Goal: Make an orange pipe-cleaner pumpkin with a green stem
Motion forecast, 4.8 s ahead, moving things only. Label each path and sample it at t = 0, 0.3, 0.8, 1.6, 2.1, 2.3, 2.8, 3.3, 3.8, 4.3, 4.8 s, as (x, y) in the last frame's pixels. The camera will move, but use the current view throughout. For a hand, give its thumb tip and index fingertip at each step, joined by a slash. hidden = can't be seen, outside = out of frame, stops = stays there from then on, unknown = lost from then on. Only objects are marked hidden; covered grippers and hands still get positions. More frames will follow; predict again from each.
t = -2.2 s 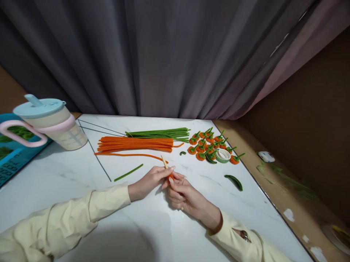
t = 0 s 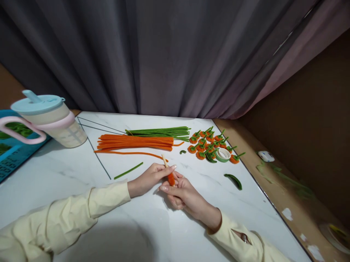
coiled orange pipe cleaner: (171, 178) (171, 178) (173, 176) (172, 179) (170, 178) (170, 178) (169, 177) (168, 176) (170, 180) (172, 186) (171, 181)
left hand: (177, 167)/(178, 184) (178, 167)/(175, 184) (177, 169)/(180, 182) (178, 169)/(183, 183) (176, 164)/(181, 180) (176, 164)/(182, 181) (175, 163)/(181, 175) (174, 167)/(183, 175) (175, 168)/(186, 176) (176, 174)/(186, 180) (176, 173)/(187, 179)
right hand: (162, 186)/(166, 186) (164, 180)/(162, 182) (168, 176)/(160, 187) (167, 178)/(161, 187) (164, 184)/(165, 195) (164, 183)/(166, 198) (171, 171)/(165, 186) (170, 175)/(165, 195) (171, 172)/(170, 197) (170, 177)/(170, 198) (167, 185)/(169, 197)

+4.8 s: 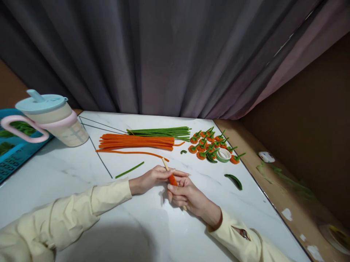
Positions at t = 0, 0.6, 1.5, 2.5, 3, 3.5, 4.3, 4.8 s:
coiled orange pipe cleaner: (172, 180) (167, 168) (166, 168) (167, 165) (170, 171) stops
wooden stick: (174, 184) (169, 173) (167, 170) (169, 169) (171, 171) stops
left hand: (177, 172)/(188, 179) (167, 157)/(176, 165) (167, 155)/(174, 163) (170, 154)/(173, 158) (174, 161)/(179, 163) stops
right hand: (168, 184)/(170, 196) (171, 176)/(160, 183) (170, 175)/(168, 179) (171, 173)/(170, 175) (172, 179)/(175, 178) (174, 176)/(176, 177) stops

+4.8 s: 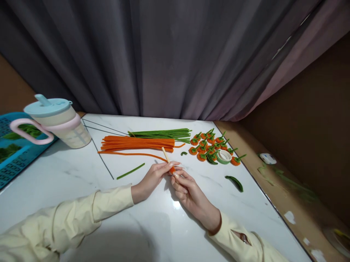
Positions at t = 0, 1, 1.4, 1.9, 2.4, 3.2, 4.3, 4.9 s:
coiled orange pipe cleaner: (172, 170) (171, 169) (170, 168) (168, 164) (167, 159) (170, 160) (167, 164) (166, 162)
wooden stick: (173, 172) (172, 172) (172, 171) (171, 170) (170, 165) (171, 165) (170, 169) (169, 168)
left hand: (174, 163)/(181, 164) (174, 162)/(180, 164) (173, 159)/(178, 164) (175, 161)/(178, 164) (177, 164)/(174, 168) (172, 150)/(175, 163) (159, 155)/(173, 170) (162, 158)/(170, 165)
right hand: (175, 175)/(176, 176) (174, 172)/(176, 174) (173, 173)/(175, 173) (174, 172)/(173, 175) (176, 170)/(172, 174) (174, 172)/(171, 176) (173, 178)/(171, 184) (173, 178)/(171, 184)

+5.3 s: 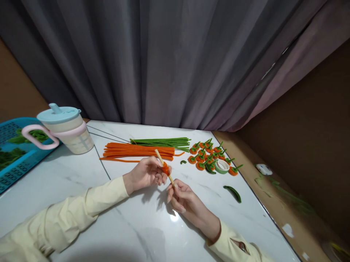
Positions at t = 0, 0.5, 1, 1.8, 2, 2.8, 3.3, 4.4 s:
coiled orange pipe cleaner: (166, 169) (165, 170) (166, 170) (161, 158) (152, 144) (130, 192) (114, 199) (114, 220)
wooden stick: (169, 175) (169, 178) (170, 178) (169, 176) (167, 172) (221, 196) (250, 208) (252, 238)
left hand: (161, 165)/(169, 173) (180, 183)/(176, 184) (178, 179)/(172, 184) (175, 167)/(166, 174) (166, 153)/(156, 162) (138, 194)/(135, 208) (121, 201)/(124, 212) (117, 239)/(114, 242)

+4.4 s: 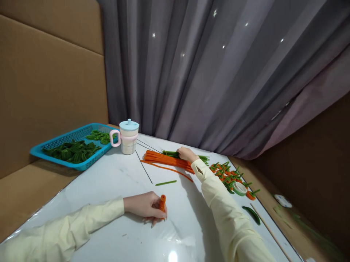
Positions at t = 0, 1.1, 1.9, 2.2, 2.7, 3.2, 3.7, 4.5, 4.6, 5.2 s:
coiled orange pipe cleaner: (162, 204) (162, 202) (162, 203) (162, 202) (163, 203) (163, 203) (169, 195) (211, 192) stops
bunch of green pipe cleaners: (185, 156) (191, 147) (184, 173) (176, 179) (199, 151) (175, 174) (177, 177) stops
long green pipe cleaner: hidden hidden hidden hidden hidden hidden (215, 146) (265, 196) (263, 196) (255, 186)
left hand: (167, 217)/(162, 220) (166, 215)/(163, 219) (167, 217)/(163, 220) (168, 217)/(163, 220) (169, 217)/(163, 219) (169, 215)/(165, 220) (178, 201)/(178, 203) (218, 179)/(219, 196) (217, 178)/(220, 195) (218, 181)/(210, 192)
right hand: (177, 157)/(177, 154) (180, 151)/(180, 148) (179, 176)/(176, 172) (173, 183)/(170, 182) (188, 152)/(189, 149) (170, 169)/(171, 168) (215, 153)/(208, 150) (286, 201)/(259, 192) (282, 199)/(256, 193) (264, 185)/(248, 190)

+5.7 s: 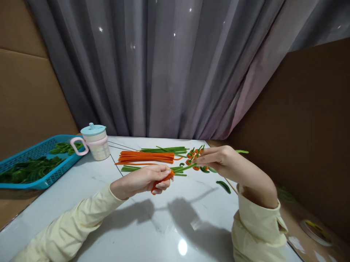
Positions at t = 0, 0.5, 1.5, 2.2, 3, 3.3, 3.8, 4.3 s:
coiled orange pipe cleaner: (164, 180) (163, 188) (165, 178) (163, 181) (157, 168) (155, 170) (160, 171) (159, 159)
long green pipe cleaner: (206, 160) (191, 164) (189, 161) (177, 167) (177, 167) (173, 172) (173, 166) (180, 164)
left hand: (174, 170)/(167, 179) (174, 174)/(171, 185) (176, 168)/(162, 182) (174, 169)/(166, 185) (165, 162)/(159, 168) (162, 164)/(156, 170) (169, 167)/(155, 175) (168, 155)/(159, 159)
right hand: (202, 160)/(193, 169) (185, 166)/(180, 181) (186, 161)/(182, 169) (182, 163)/(178, 171) (204, 182)/(182, 183) (188, 203)/(175, 203) (162, 214)/(167, 216) (183, 158)/(168, 160)

